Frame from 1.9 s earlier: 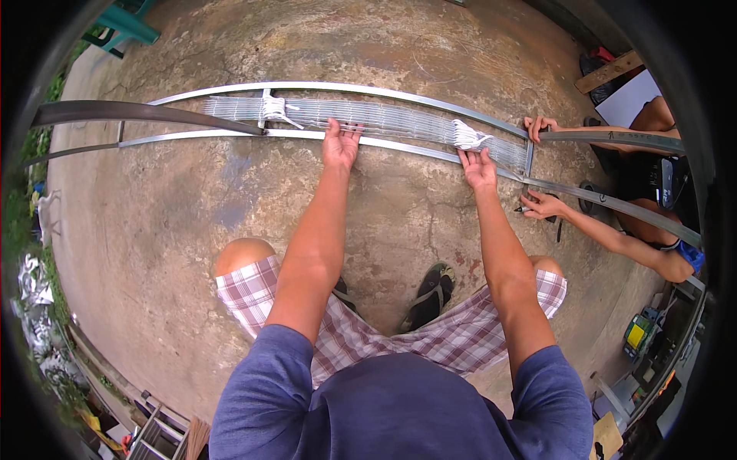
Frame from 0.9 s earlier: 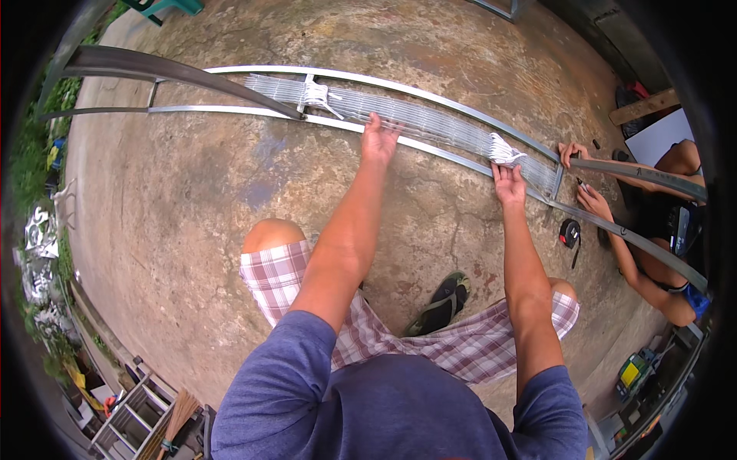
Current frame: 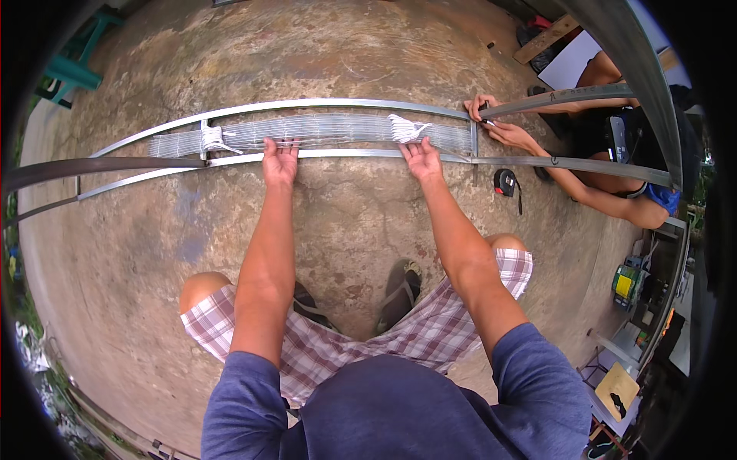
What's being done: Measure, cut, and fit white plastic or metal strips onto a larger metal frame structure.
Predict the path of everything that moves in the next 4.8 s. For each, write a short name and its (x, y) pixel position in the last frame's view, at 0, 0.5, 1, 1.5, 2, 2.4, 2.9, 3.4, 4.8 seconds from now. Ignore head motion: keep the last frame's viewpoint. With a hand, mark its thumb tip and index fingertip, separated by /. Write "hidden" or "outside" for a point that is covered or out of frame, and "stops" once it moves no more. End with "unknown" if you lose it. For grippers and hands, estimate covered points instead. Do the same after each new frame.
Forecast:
tied bundle of clear plastic strips: (313, 128) (311, 130) (315, 128) (326, 124) (375, 197) (451, 339) (506, 436) (544, 442) (647, 367)
left hand: (265, 137)/(273, 131) (262, 136)/(269, 131) (253, 128)/(265, 128) (232, 107)/(246, 97) (254, 133)/(271, 127) (327, 244)/(347, 235) (489, 382)/(491, 376) (564, 389)/(554, 388) (663, 349)/(657, 348)
right hand: (426, 134)/(419, 131) (424, 133)/(416, 131) (429, 132)/(420, 130) (443, 143)/(436, 129) (504, 253)/(493, 227) (568, 385)/(562, 359) outside outside (609, 415)/(608, 406)

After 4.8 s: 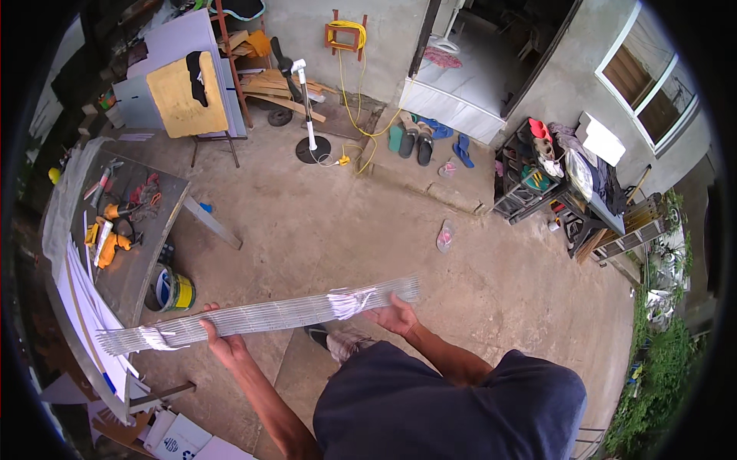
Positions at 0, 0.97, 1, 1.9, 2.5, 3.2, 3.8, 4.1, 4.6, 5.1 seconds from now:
tied bundle of clear plastic strips: (263, 316) (180, 165) (177, 161) (129, 148) (109, 151) (86, 182) (75, 204) stops
left hand: (202, 323)/(204, 311) (144, 157)/(152, 154) (141, 157)/(149, 153) (102, 150)/(106, 149) (94, 164)/(97, 164) (76, 205)/(77, 205) (70, 212)/(72, 220) (88, 189)/(90, 195) (119, 185)/(122, 188) (119, 183)/(122, 185)
right hand: (392, 295)/(373, 292) (313, 186)/(303, 188) (308, 180)/(297, 184) (221, 108)/(215, 118) (178, 105)/(176, 112) (122, 129)/(122, 135) (103, 153)/(105, 158) (104, 147)/(108, 149) (102, 168)/(104, 170) (101, 185)/(103, 186)

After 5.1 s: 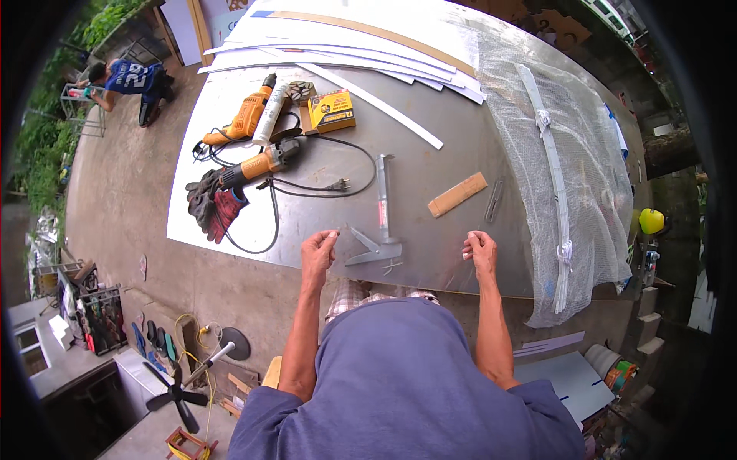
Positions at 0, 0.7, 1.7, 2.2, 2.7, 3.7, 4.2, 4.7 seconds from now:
small translucent squeeze bottle: hidden hidden hidden hidden hidden hidden (543, 458) (576, 433)
left hand: (334, 232)/(338, 233) (403, 241)/(401, 247) (515, 330)/(514, 327) (554, 360)/(550, 359) (633, 404)/(630, 408) (588, 370)/(586, 370) (586, 381)/(584, 380) (588, 412)/(584, 411)
right hand: (471, 232)/(467, 233) (466, 274)/(462, 276) (474, 369)/(472, 366) (477, 388)/(476, 386) (505, 392)/(501, 389) (541, 454)/(544, 457) outside (572, 448)/(573, 446)

